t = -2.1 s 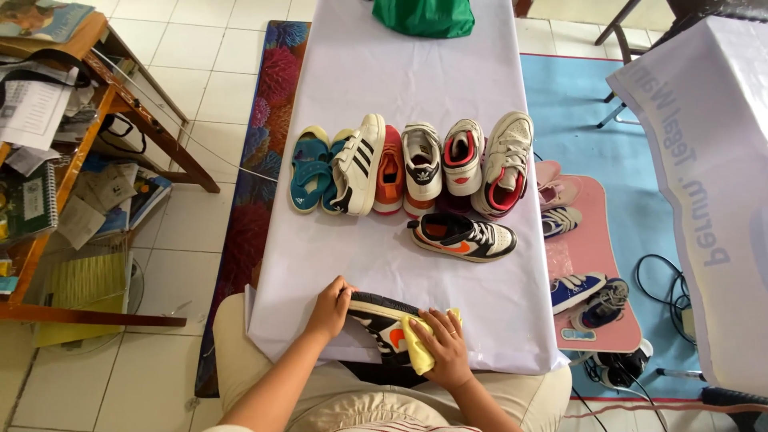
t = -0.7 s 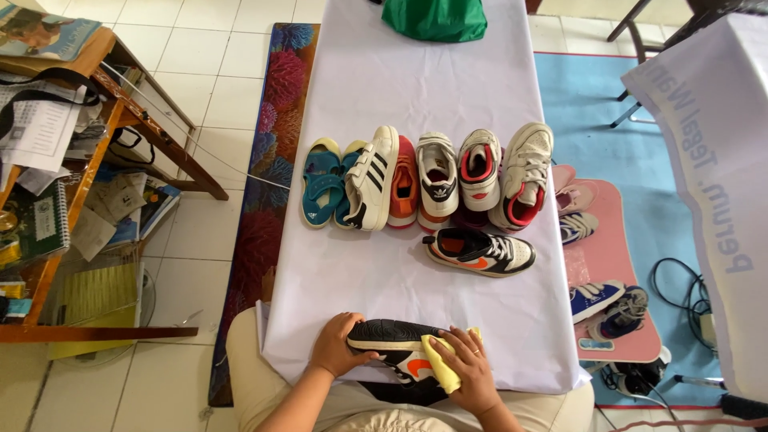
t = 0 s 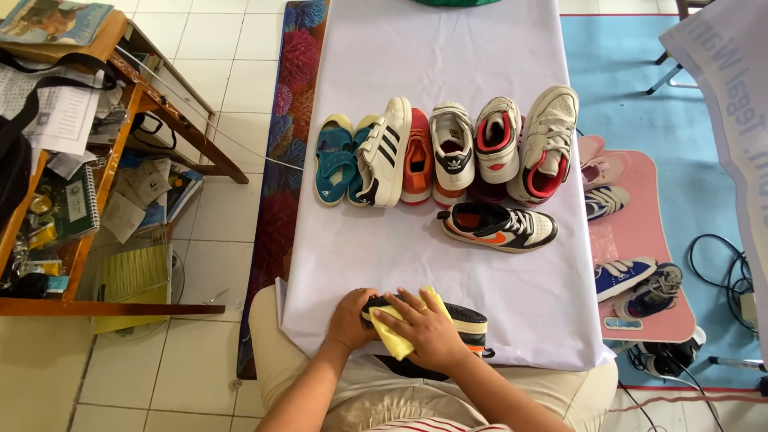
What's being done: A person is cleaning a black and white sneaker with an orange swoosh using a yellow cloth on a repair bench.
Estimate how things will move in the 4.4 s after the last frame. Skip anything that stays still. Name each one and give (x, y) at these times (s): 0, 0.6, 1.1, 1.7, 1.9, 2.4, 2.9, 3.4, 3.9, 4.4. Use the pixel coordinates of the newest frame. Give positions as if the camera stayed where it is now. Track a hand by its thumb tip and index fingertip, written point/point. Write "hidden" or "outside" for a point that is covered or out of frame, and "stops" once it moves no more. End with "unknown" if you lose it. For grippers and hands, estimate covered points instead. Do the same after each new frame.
yellow cloth: (406, 322) (478, 342) (467, 342) (445, 338) (424, 332) stops
right hand: (406, 349)/(377, 312) (492, 364)/(463, 323) (462, 374)/(433, 340) (441, 371)/(403, 335) (413, 365)/(381, 328) (407, 352)/(379, 319) (411, 355)/(381, 320) stops

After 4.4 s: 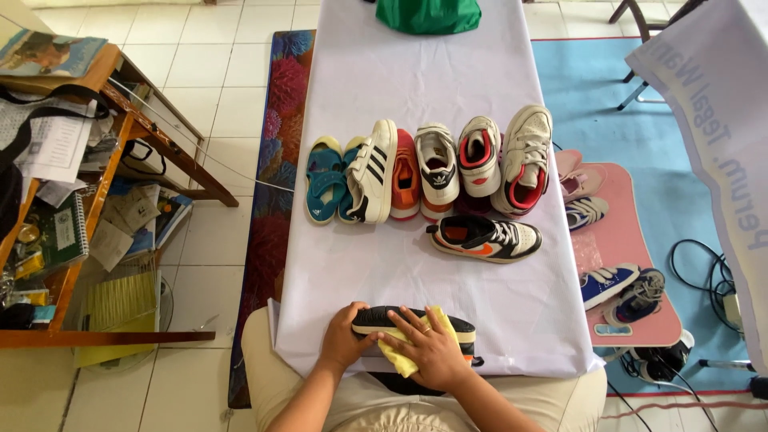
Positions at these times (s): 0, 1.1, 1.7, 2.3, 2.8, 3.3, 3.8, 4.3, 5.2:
yellow cloth: (415, 341) (406, 340) (440, 325) (439, 338) (405, 338) (447, 349) (466, 341) (428, 344) (402, 340)
left hand: (383, 334)/(369, 311) (368, 324)/(369, 312) stops
right hand: (412, 370)/(380, 332) (401, 374)/(368, 336) (435, 342)/(425, 303) (437, 367)/(407, 324) (409, 368)/(371, 332) (454, 374)/(424, 332) (460, 356)/(447, 321) (419, 372)/(390, 336) (404, 369)/(367, 331)

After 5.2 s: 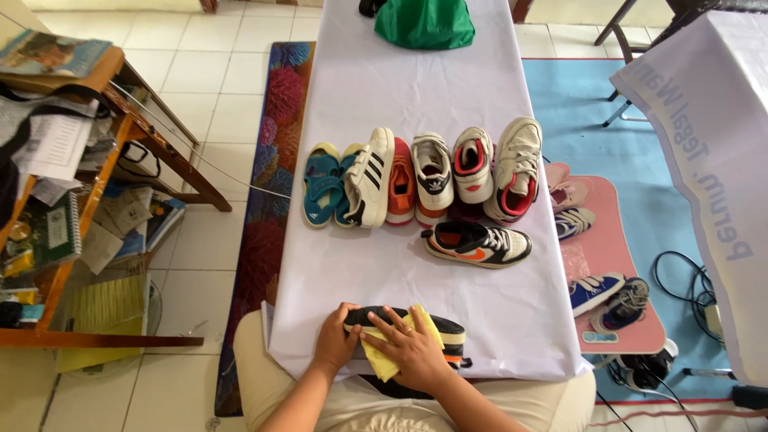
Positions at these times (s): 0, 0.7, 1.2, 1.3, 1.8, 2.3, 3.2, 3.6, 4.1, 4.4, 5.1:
yellow cloth: (396, 343) (428, 343) (463, 329) (460, 331) (414, 337) (417, 339) (447, 349) (434, 339) stops
right hand: (397, 373)/(363, 334) (425, 367)/(407, 322) (455, 334)/(456, 307) (453, 335)/(452, 308) (413, 368)/(382, 322) (418, 367)/(388, 319) (451, 365)/(433, 330) (424, 355)/(412, 318) (421, 350)/(419, 324) stops

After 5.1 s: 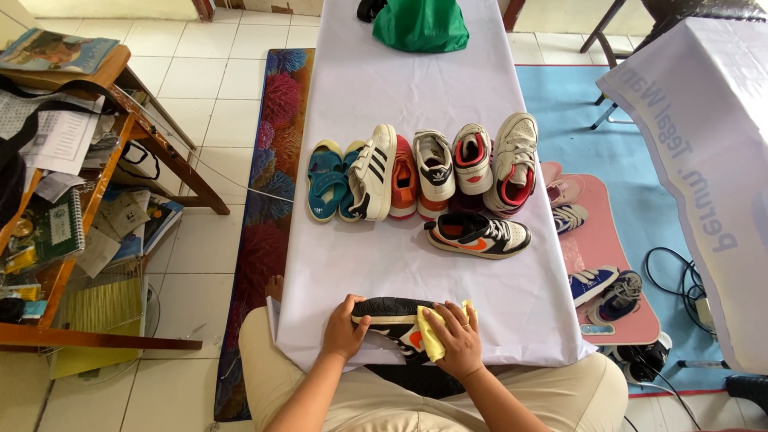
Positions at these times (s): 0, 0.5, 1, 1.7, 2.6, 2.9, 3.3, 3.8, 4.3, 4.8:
yellow cloth: (442, 331) (441, 331) (439, 329) (404, 329) (440, 331) (391, 322) (413, 326) (470, 324) (443, 332) (402, 328)
right hand: (428, 337)/(425, 312) (427, 337)/(426, 313) (427, 345)/(414, 313) (403, 357)/(374, 320) (440, 361)/(407, 322) (389, 358)/(357, 316) (418, 355)/(385, 317) (464, 332)/(459, 307) (445, 360)/(413, 320) (404, 362)/(369, 323)

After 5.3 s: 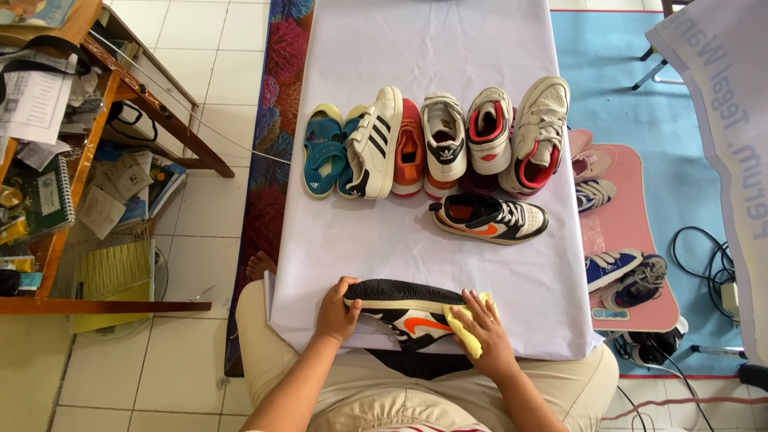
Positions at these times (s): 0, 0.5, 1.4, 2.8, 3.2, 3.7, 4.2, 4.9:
yellow cloth: (467, 325) (447, 323) (446, 318) (457, 314) (410, 314) (409, 315) (456, 315) (457, 315)
right hand: (456, 334)/(452, 310) (451, 343)/(419, 309) (450, 334)/(436, 297) (447, 325)/(442, 294) (408, 345)/(373, 304) (410, 340)/(382, 300) (446, 321)/(441, 297) (447, 319)/(447, 296)

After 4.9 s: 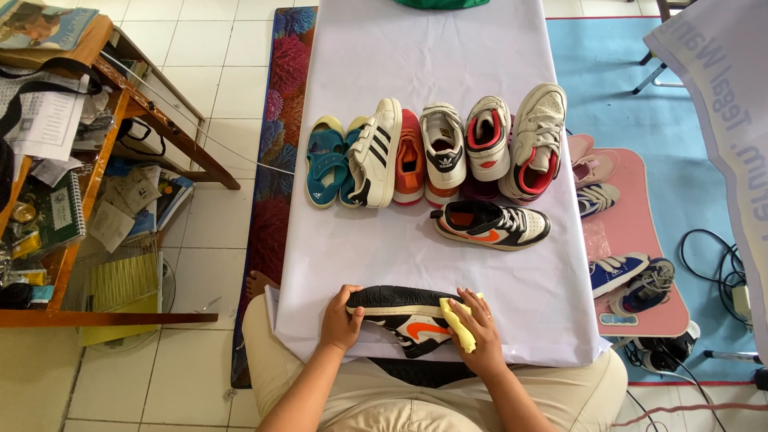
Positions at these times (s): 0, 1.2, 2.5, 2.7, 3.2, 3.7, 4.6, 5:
yellow cloth: (461, 322) (398, 321) (403, 323) (405, 326) (450, 346) (444, 327) (407, 311) (471, 303)
right hand: (451, 326)/(450, 303) (391, 352)/(359, 312) (397, 345)/(367, 314) (398, 347)/(370, 319) (450, 370)/(425, 337) (448, 350)/(413, 309) (403, 335)/(385, 289) (460, 304)/(460, 282)

